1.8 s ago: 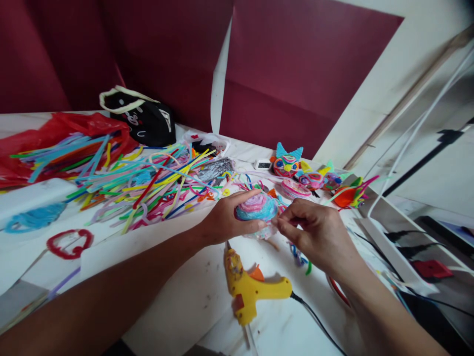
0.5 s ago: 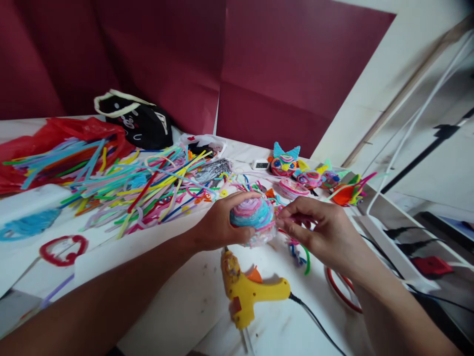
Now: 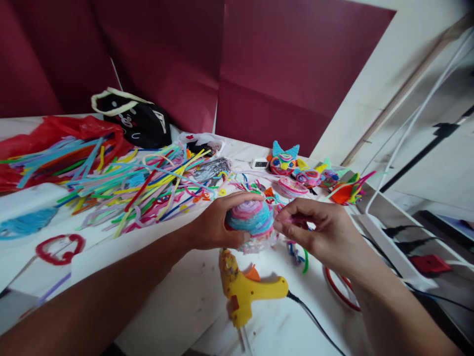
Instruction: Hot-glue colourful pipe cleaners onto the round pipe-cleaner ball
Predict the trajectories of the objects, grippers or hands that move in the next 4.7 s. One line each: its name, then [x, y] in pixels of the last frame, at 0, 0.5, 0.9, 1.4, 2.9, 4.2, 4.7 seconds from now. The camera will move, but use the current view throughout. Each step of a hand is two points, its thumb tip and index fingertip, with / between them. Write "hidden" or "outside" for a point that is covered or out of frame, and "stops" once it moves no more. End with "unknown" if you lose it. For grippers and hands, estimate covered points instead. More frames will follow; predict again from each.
left hand: [248, 237]/[264, 201] [245, 244]/[270, 204] [244, 246]/[271, 206] [245, 249]/[270, 207] [242, 240]/[258, 190] [254, 238]/[261, 196] [252, 240]/[263, 196]
right hand: [278, 225]/[278, 229] [277, 232]/[278, 235] [276, 237]/[281, 235] [276, 242]/[280, 234] [274, 213]/[279, 194] [267, 212]/[277, 201] [269, 213]/[278, 205]

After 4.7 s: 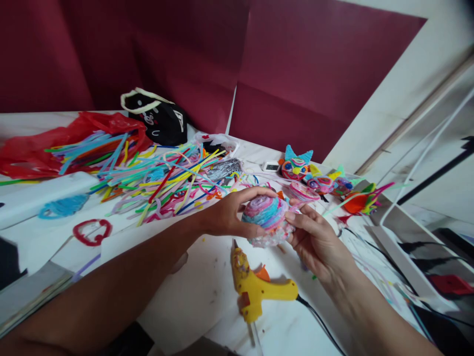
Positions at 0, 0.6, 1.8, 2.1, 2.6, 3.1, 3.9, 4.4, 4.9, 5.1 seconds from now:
round pink and blue pipe-cleaner ball: [266, 216] [266, 223] [265, 215] [262, 212] [258, 209] [258, 209] stops
yellow hot glue gun: [253, 288] [253, 288] [253, 288] [251, 286] [280, 299] [290, 286] [311, 259] [310, 261] [309, 264] [308, 264]
left hand: [269, 239]/[279, 198] [268, 244]/[284, 203] [266, 219]/[280, 199] [265, 212]/[276, 194] [263, 208]/[271, 191] [264, 207]/[270, 192] [267, 213]/[275, 195] stops
right hand: [286, 214]/[294, 207] [285, 215]/[286, 206] [290, 248]/[286, 237] [280, 310]/[250, 277] [284, 310]/[271, 290] unknown

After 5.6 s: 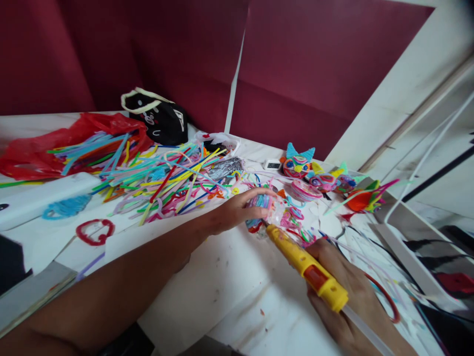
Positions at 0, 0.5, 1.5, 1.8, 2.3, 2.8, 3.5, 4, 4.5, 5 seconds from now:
yellow hot glue gun: [307, 266] [305, 272] [266, 295] stops
left hand: [269, 213]/[277, 197] [268, 213]/[276, 196] [266, 209]/[275, 189] [267, 214]/[277, 192] [263, 222]/[278, 195] [260, 222]/[278, 197] [261, 222]/[277, 196] [262, 226]/[279, 200] stops
right hand: [301, 270]/[297, 251] [297, 270]/[295, 250] [283, 222]/[277, 221] [271, 207]/[277, 219] [269, 210]/[275, 222] [268, 210]/[275, 223] [279, 207]/[274, 212] [281, 229]/[277, 224] [278, 236]/[283, 233] [278, 237]/[281, 230]

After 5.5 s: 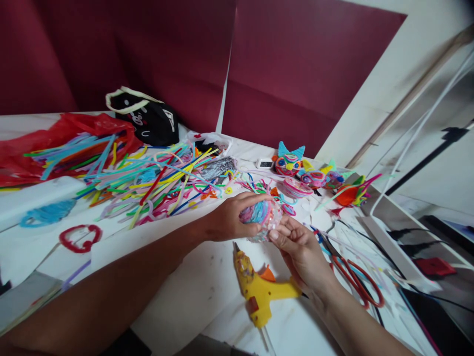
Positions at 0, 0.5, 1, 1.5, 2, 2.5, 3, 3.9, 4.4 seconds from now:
left hand: [256, 228]/[271, 199] [255, 230]/[273, 202] [254, 228]/[271, 201] [255, 229]/[270, 201] [253, 230]/[272, 202] [254, 233]/[274, 205] [259, 238]/[277, 208] stops

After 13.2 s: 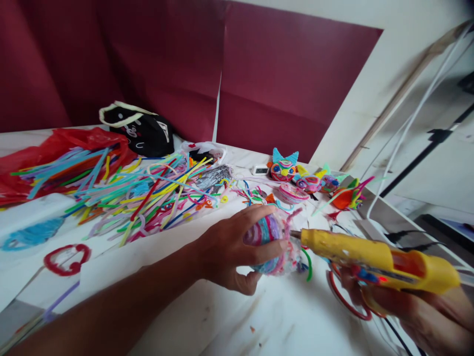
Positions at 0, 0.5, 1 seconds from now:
left hand: [254, 267]/[284, 252] [254, 266]/[283, 249] [251, 259]/[278, 239]

